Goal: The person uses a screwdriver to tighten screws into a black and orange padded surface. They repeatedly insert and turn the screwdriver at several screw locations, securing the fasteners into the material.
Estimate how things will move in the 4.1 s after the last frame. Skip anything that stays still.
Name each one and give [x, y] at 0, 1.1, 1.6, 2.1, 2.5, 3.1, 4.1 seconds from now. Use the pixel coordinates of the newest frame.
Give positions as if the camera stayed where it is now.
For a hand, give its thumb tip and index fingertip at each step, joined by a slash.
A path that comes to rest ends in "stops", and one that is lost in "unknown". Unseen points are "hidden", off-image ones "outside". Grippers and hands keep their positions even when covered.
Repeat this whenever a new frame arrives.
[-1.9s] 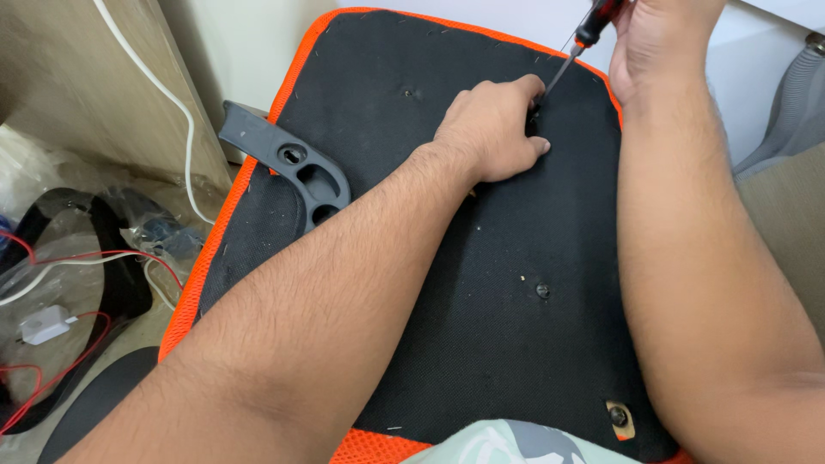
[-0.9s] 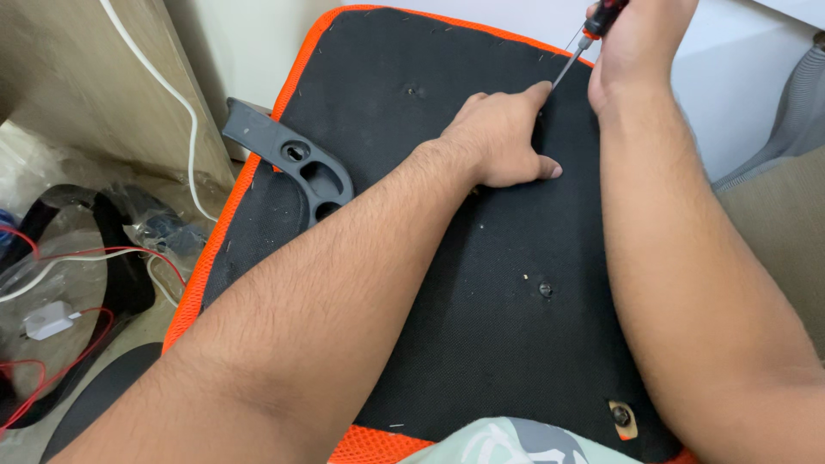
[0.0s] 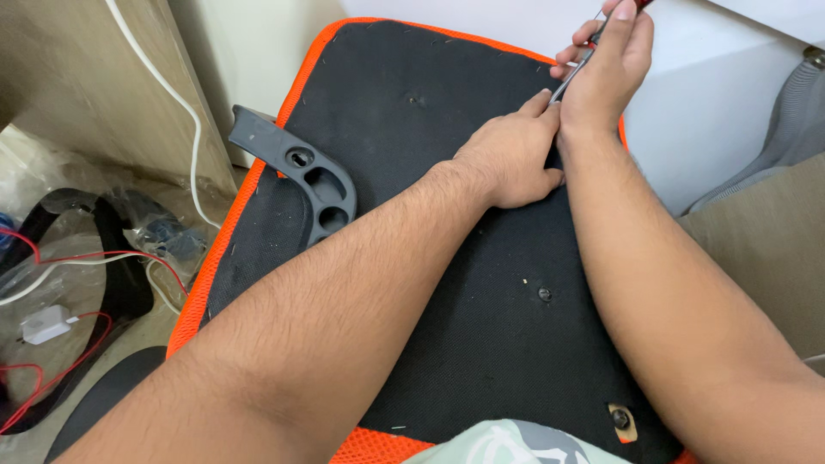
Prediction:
red and black screwdriver: [601, 36] [550, 33] [570, 34] [571, 36] [593, 41] [583, 44] [590, 40]
left hand: [555, 178]/[558, 104] [527, 122]/[535, 86] [560, 132]/[557, 45] [564, 137]/[563, 45] [570, 155]/[580, 60] [567, 151]/[577, 64] [565, 159]/[577, 66]
right hand: [635, 10]/[604, 13] [541, 62]/[532, 72] [554, 62]/[558, 72] [552, 70]/[539, 84] [561, 80]/[563, 79] [553, 88]/[550, 87] [562, 90]/[553, 87]

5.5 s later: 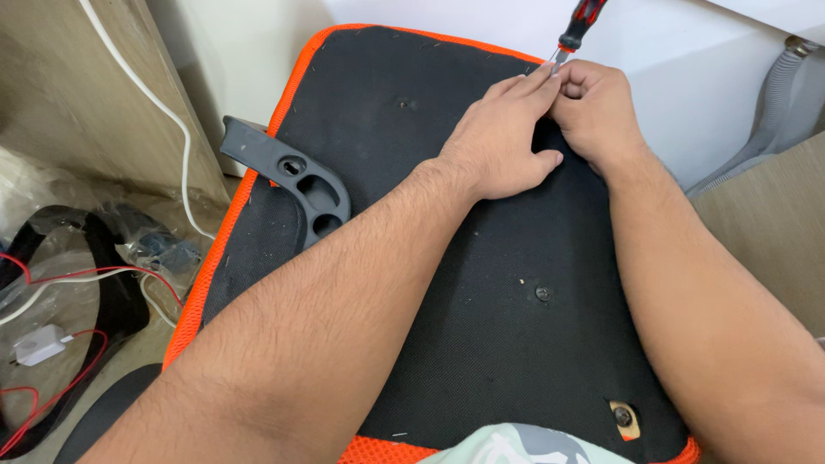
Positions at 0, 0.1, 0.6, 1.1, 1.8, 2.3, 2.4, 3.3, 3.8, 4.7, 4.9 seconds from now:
red and black screwdriver: [570, 40] [569, 38] [568, 43] [567, 44] [575, 41] [568, 39] [567, 42] [579, 31] [581, 34] [590, 36] [597, 40]
left hand: [552, 159]/[558, 68] [553, 156]/[557, 68] [552, 158]/[557, 69] [551, 159]/[556, 71] [551, 161]/[556, 70] [549, 164]/[555, 74] [548, 164]/[554, 72] [556, 174]/[549, 89] [552, 179]/[542, 103] [555, 174]/[528, 139] [556, 174]/[528, 141]
right hand: [543, 91]/[538, 90] [544, 95]/[535, 93] [543, 96]/[539, 94] [542, 98]/[535, 93] [542, 99]/[538, 97] [540, 101]/[536, 99] [541, 103]/[534, 98] [579, 32]/[564, 38] [579, 35]/[573, 33] [586, 27]/[574, 31] [580, 30]/[577, 34]

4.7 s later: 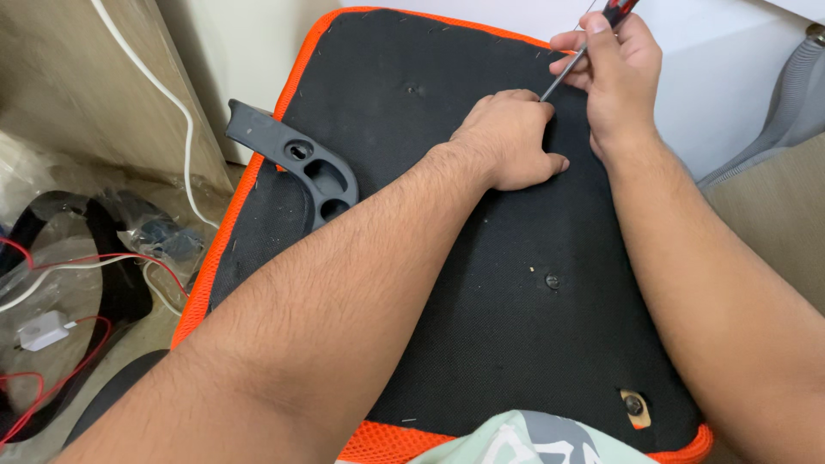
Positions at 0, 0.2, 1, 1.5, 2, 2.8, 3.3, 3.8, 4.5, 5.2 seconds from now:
right hand: [598, 16]/[586, 21] [591, 19]/[588, 24] [594, 17]/[578, 19] [596, 16]/[585, 19] [598, 19]/[588, 17] [591, 20]/[582, 31] [595, 25]/[585, 27] [600, 25]/[583, 20] [587, 26]/[582, 33] [581, 27]/[587, 34]

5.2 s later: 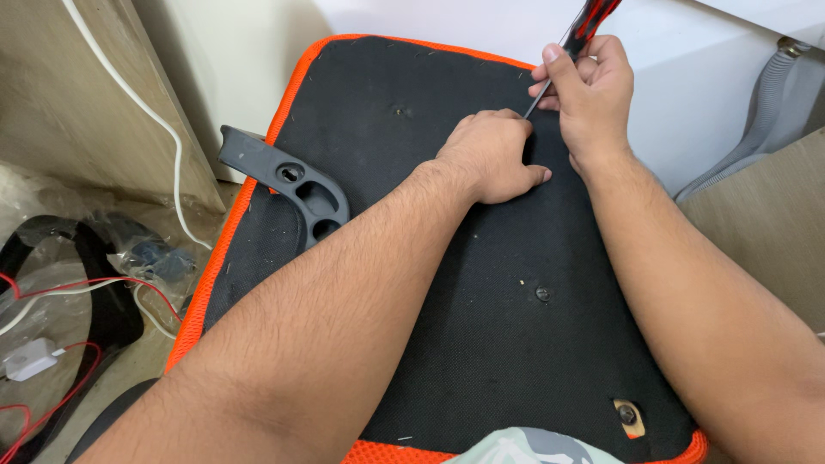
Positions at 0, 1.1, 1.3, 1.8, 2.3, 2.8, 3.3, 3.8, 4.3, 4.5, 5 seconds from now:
red and black screwdriver: [572, 48] [586, 43] [588, 50] [594, 50] [590, 49] [590, 42] [584, 41] [587, 48] [579, 49] [582, 42] [578, 40]
right hand: [557, 45]/[563, 51] [572, 45]/[565, 51] [567, 44]/[571, 52] [577, 45]/[579, 52] [571, 46]/[574, 53] [578, 45]/[567, 47] [574, 45]/[570, 53] [570, 45]/[572, 54] [563, 47]/[567, 56] [572, 44]/[559, 52] [568, 41]/[559, 46]

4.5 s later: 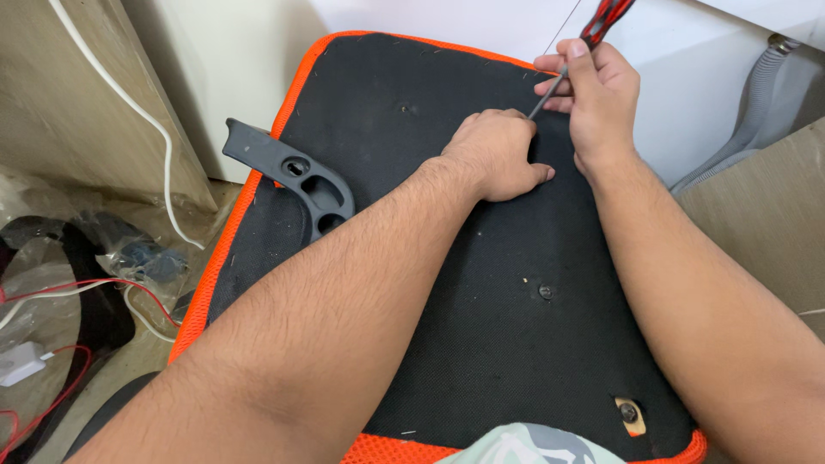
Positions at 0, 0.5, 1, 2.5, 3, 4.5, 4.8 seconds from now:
red and black screwdriver: [585, 43] [582, 41] [572, 48] [582, 51] [587, 54] [591, 62] [597, 65]
left hand: [550, 175]/[524, 149] [548, 173]/[524, 143] [511, 151]/[512, 114] [515, 143]/[509, 139] [515, 149]/[509, 142] stops
right hand: [575, 45]/[561, 53] [571, 41]/[562, 46] [558, 46]/[560, 50] [583, 43]/[571, 50] [588, 46]/[575, 51] [579, 57]/[592, 40] [597, 48]/[601, 39]

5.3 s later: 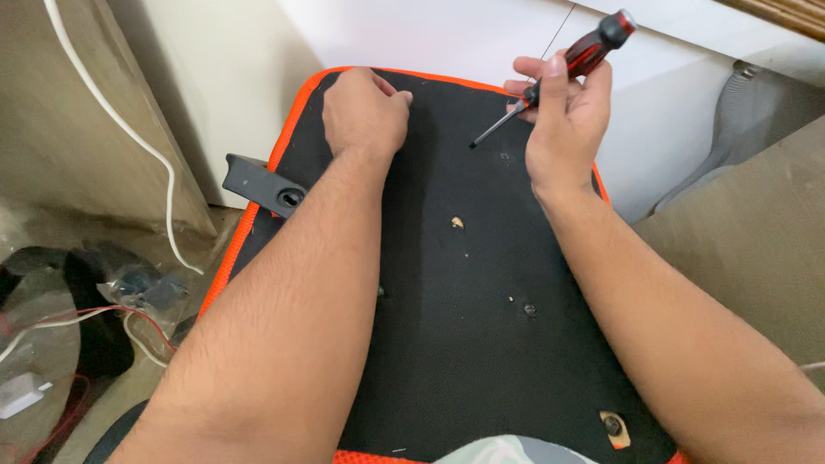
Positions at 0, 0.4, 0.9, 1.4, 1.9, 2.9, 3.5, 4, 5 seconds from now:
red and black screwdriver: [552, 81] [543, 82] [591, 82] [553, 85] stops
left hand: [404, 100]/[391, 104] [391, 105]/[385, 98] [438, 128]/[425, 123] [476, 141]/[460, 140] [459, 132]/[469, 128] [470, 143]/[457, 138] [469, 139]/[467, 132] [473, 143]/[461, 141] [461, 141]/[466, 127]
right hand: [560, 61]/[560, 56] [544, 67]/[542, 58] [606, 55]/[603, 56] [563, 63]/[555, 64] [555, 67]/[544, 72] [554, 69]/[545, 77] [550, 72]/[543, 68] [547, 72]/[540, 66] [545, 72]/[553, 66]

